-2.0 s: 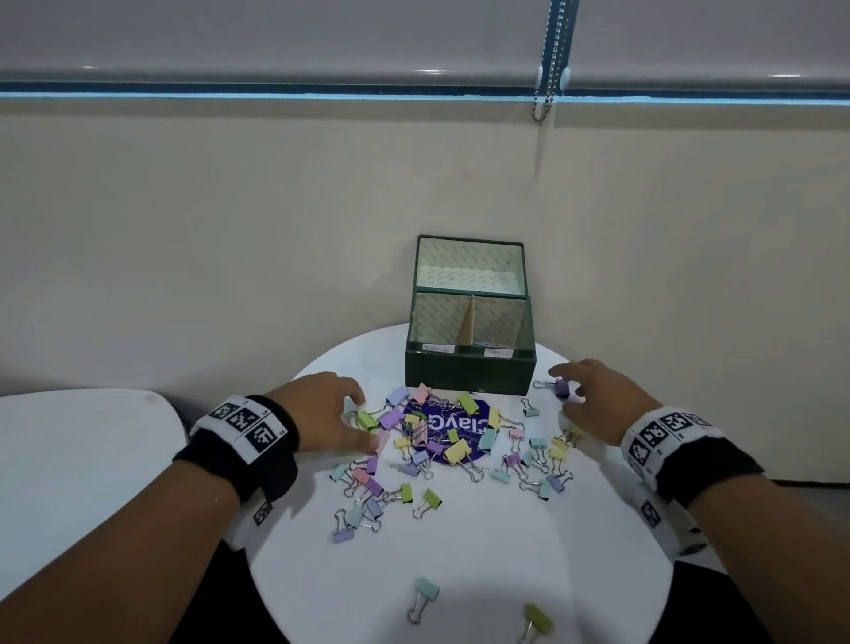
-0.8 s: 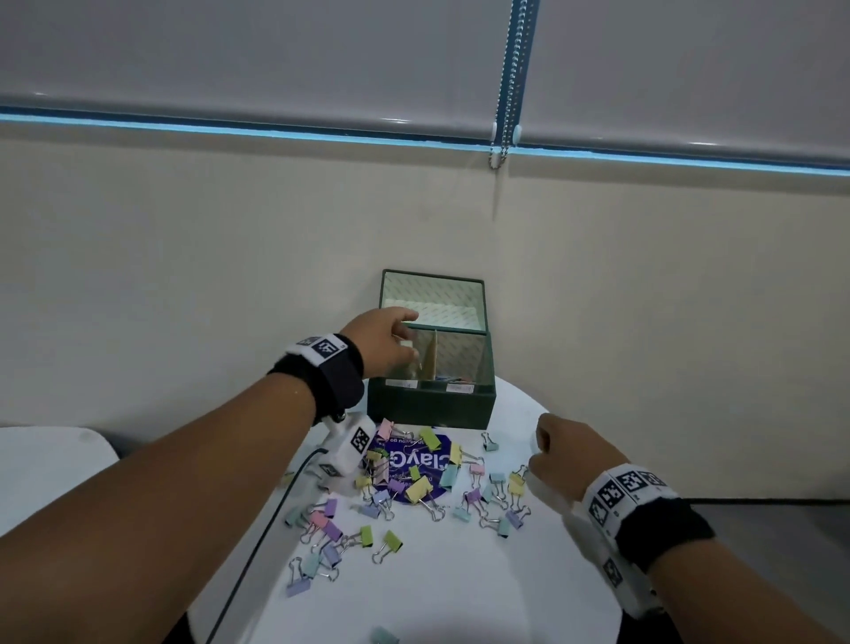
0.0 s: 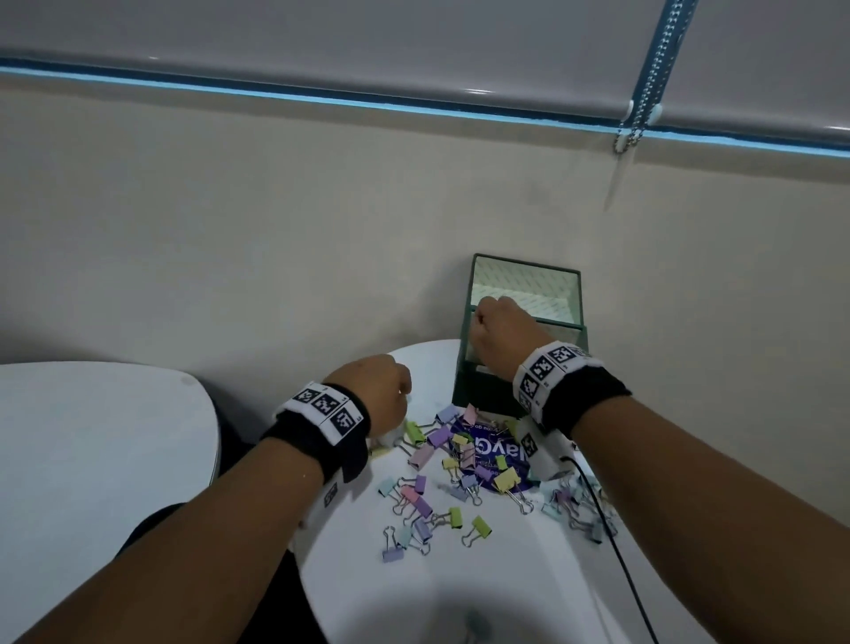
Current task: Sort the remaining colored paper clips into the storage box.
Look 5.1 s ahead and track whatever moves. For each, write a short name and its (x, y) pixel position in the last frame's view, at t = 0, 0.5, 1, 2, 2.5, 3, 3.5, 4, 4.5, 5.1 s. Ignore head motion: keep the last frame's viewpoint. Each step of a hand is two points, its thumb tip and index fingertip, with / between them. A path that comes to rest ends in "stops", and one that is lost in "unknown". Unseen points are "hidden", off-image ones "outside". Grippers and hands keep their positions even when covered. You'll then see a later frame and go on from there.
left hand: (399, 390)/(408, 387) (396, 433)/(400, 406) (398, 424)/(415, 400) (436, 463)/(435, 460) (435, 437)/(434, 445) (492, 333)/(485, 339) (516, 349)/(524, 329) (581, 473)/(582, 475) (582, 465)/(591, 452) (587, 499)/(580, 496)
right hand: (476, 322)/(481, 330) (454, 429)/(470, 440) (479, 422)/(463, 429) (482, 413)/(491, 406) (548, 345)/(546, 344) (617, 451)/(577, 435) (590, 462)/(598, 464) (616, 453)/(617, 466) (600, 452)/(612, 454) (645, 429)/(634, 429)

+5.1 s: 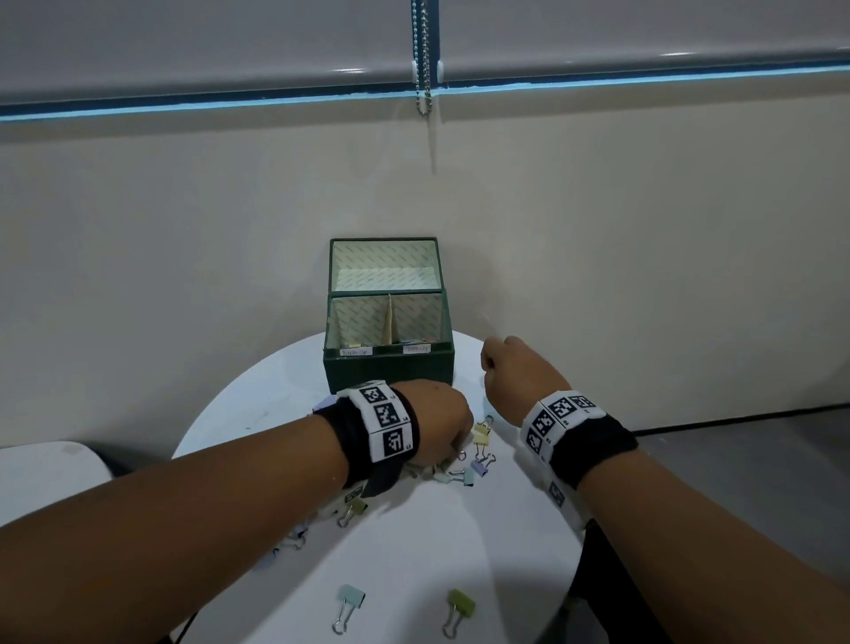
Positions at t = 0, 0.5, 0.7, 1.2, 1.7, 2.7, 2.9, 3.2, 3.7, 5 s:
yellow binder clip: (481, 433) (481, 433) (481, 433) (481, 433) (481, 433) (477, 380) hidden hidden hidden hidden
left hand: (455, 447)/(452, 446) (339, 303)/(360, 304) (299, 311)/(321, 311) (304, 445)/(332, 433) (316, 453)/(308, 457) (330, 480)/(338, 479) (332, 496)/(354, 483) (323, 491)/(343, 481) (334, 422)/(340, 427) (428, 463)/(428, 453)
right hand: (500, 368)/(491, 370) (432, 328)/(423, 331) (378, 306)/(365, 304) (475, 384)/(451, 396) (494, 415)/(489, 413) (467, 373)/(454, 375) (412, 326)/(398, 328) (377, 303)/(358, 293) (473, 466)/(463, 450) (462, 464)/(464, 463)

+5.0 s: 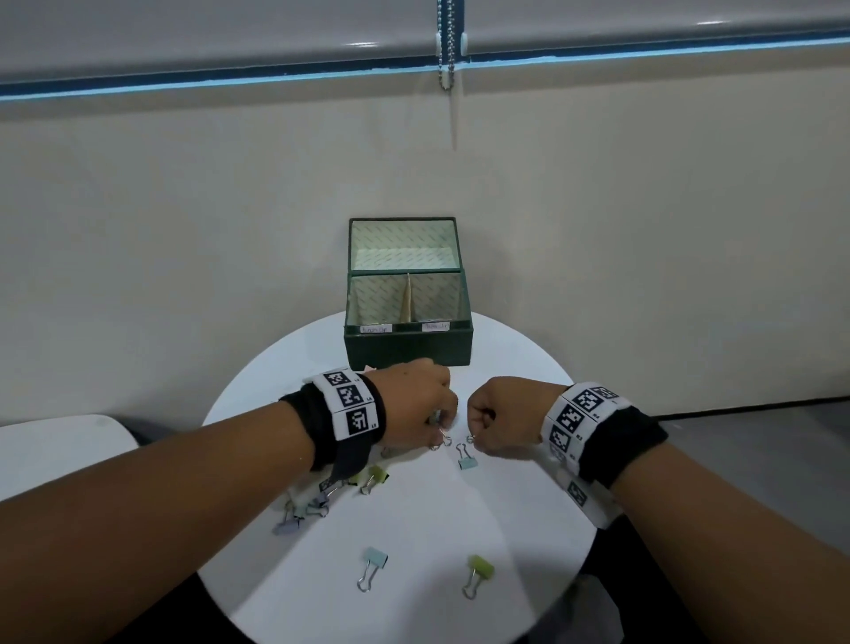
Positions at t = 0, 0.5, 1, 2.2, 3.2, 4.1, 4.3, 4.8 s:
green binder clip: (479, 570) (479, 570) (479, 570) (479, 570) (475, 552) hidden hidden hidden
left hand: (449, 437)/(449, 428) (397, 520)/(416, 516) (381, 514)/(376, 492) (302, 387)/(309, 382) (357, 488)/(365, 467) (374, 460)/(405, 460) (374, 473)/(398, 469) (368, 433)/(365, 428)
right hand: (482, 439)/(485, 438) (476, 397)/(475, 411) (461, 460)/(471, 448) (366, 267)/(367, 280) (467, 568)/(451, 549) (392, 289)/(396, 288) (376, 284)/(376, 285) (417, 293)/(405, 294)

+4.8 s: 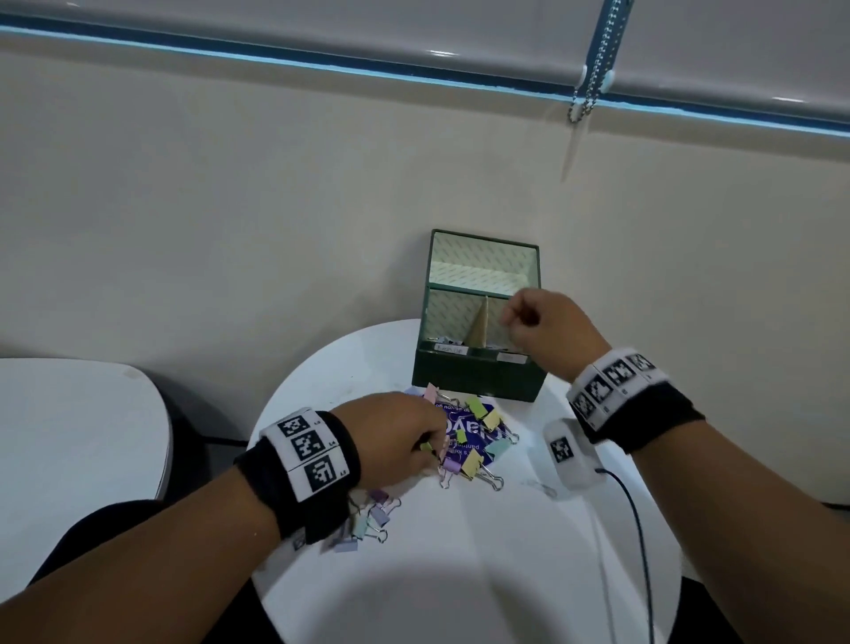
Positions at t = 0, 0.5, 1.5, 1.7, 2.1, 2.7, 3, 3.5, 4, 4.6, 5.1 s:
large green binder clip: (383, 422) (383, 422) (383, 422) (383, 422) (383, 422) (383, 422) (383, 422) (388, 426) (403, 386) hidden hidden
left hand: (441, 459)/(438, 453) (465, 310)/(455, 307) (374, 450)/(385, 418) (375, 450)/(391, 412) (368, 438)/(385, 389) (376, 417)/(380, 411) (397, 427)/(387, 417) (376, 430)/(398, 426) (397, 392)/(401, 384) (449, 288)/(447, 266) (371, 446)/(393, 422)
right hand: (511, 323)/(502, 322) (545, 495)/(557, 498) (518, 322)/(518, 319) (504, 360)/(504, 362) (483, 422)/(489, 411) (492, 408)/(498, 408) (508, 434)/(504, 420) (483, 421)/(471, 396) (485, 407)/(492, 399) (470, 314)/(473, 307) (436, 282)/(449, 292)

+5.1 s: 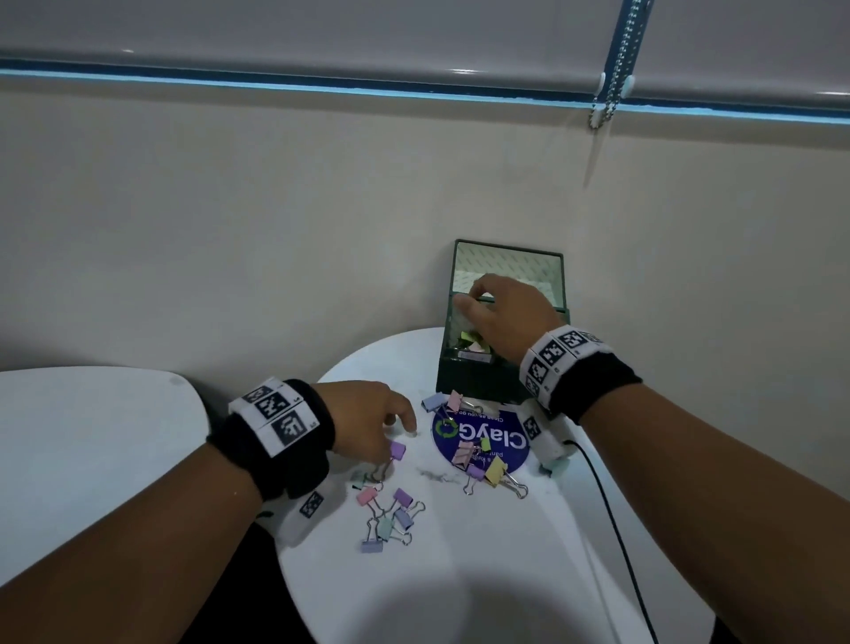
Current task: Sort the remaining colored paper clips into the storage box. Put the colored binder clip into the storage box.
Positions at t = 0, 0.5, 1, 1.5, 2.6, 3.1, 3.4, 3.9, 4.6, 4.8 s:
large purple binder clip: (396, 450) (399, 450) hidden hidden (454, 339) stops
lavender blue binder clip: (404, 518) (404, 518) (404, 518) (404, 518) (404, 518) (404, 518) (404, 518) (407, 501) (434, 480) hidden
left hand: (394, 452)/(415, 429) (403, 444)/(393, 442) (380, 421)/(395, 443) (367, 483)/(372, 475) (434, 346)/(464, 329) (372, 513)/(381, 499) (366, 484)/(378, 476) (380, 561)/(357, 516) (393, 505)/(377, 481) (441, 374)/(431, 363)
right hand: (455, 292)/(470, 301) (510, 443)/(493, 437) (502, 431)/(484, 430) (473, 478)/(456, 482) (534, 379)/(527, 377) (493, 469)/(479, 444) (424, 491)/(405, 480) (425, 474)/(415, 483) (423, 483)/(424, 476) (444, 417)/(455, 412)

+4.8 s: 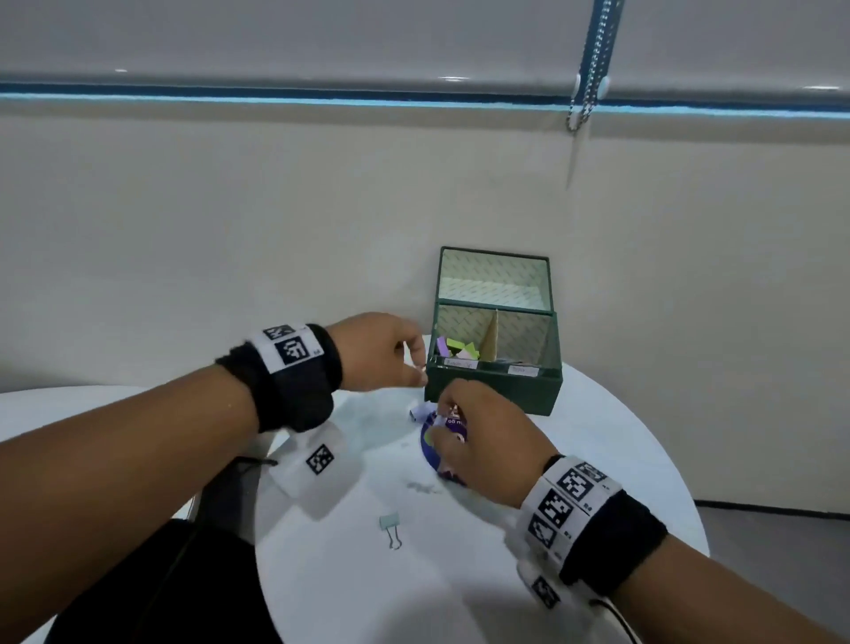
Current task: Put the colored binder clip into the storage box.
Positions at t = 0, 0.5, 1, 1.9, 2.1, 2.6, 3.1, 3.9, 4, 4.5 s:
large yellow binder clip: (486, 473) (486, 473) (486, 473) (486, 473) (486, 473) (486, 473) (486, 473) (492, 433) (494, 430) (498, 422)
teal binder clip: (389, 524) (389, 524) (389, 524) (389, 524) (389, 524) (389, 524) (389, 524) (395, 508) (396, 489) hidden
left hand: (427, 382)/(417, 371) (429, 322)/(439, 312) (439, 411)/(423, 393) (430, 420)/(429, 409) (437, 385)/(435, 381) (469, 342)/(470, 323) (455, 481)/(460, 453) (400, 531)/(413, 517) (405, 515)/(407, 504) (495, 324)/(487, 307)
right hand: (430, 425)/(441, 421) (470, 332)/(472, 301) (467, 408)/(455, 410) (465, 346)/(464, 318) (499, 360)/(492, 343) (533, 483)/(521, 446) (508, 476)/(505, 453) (484, 451)/(490, 424) (483, 447)/(492, 423) (488, 435)/(497, 409)

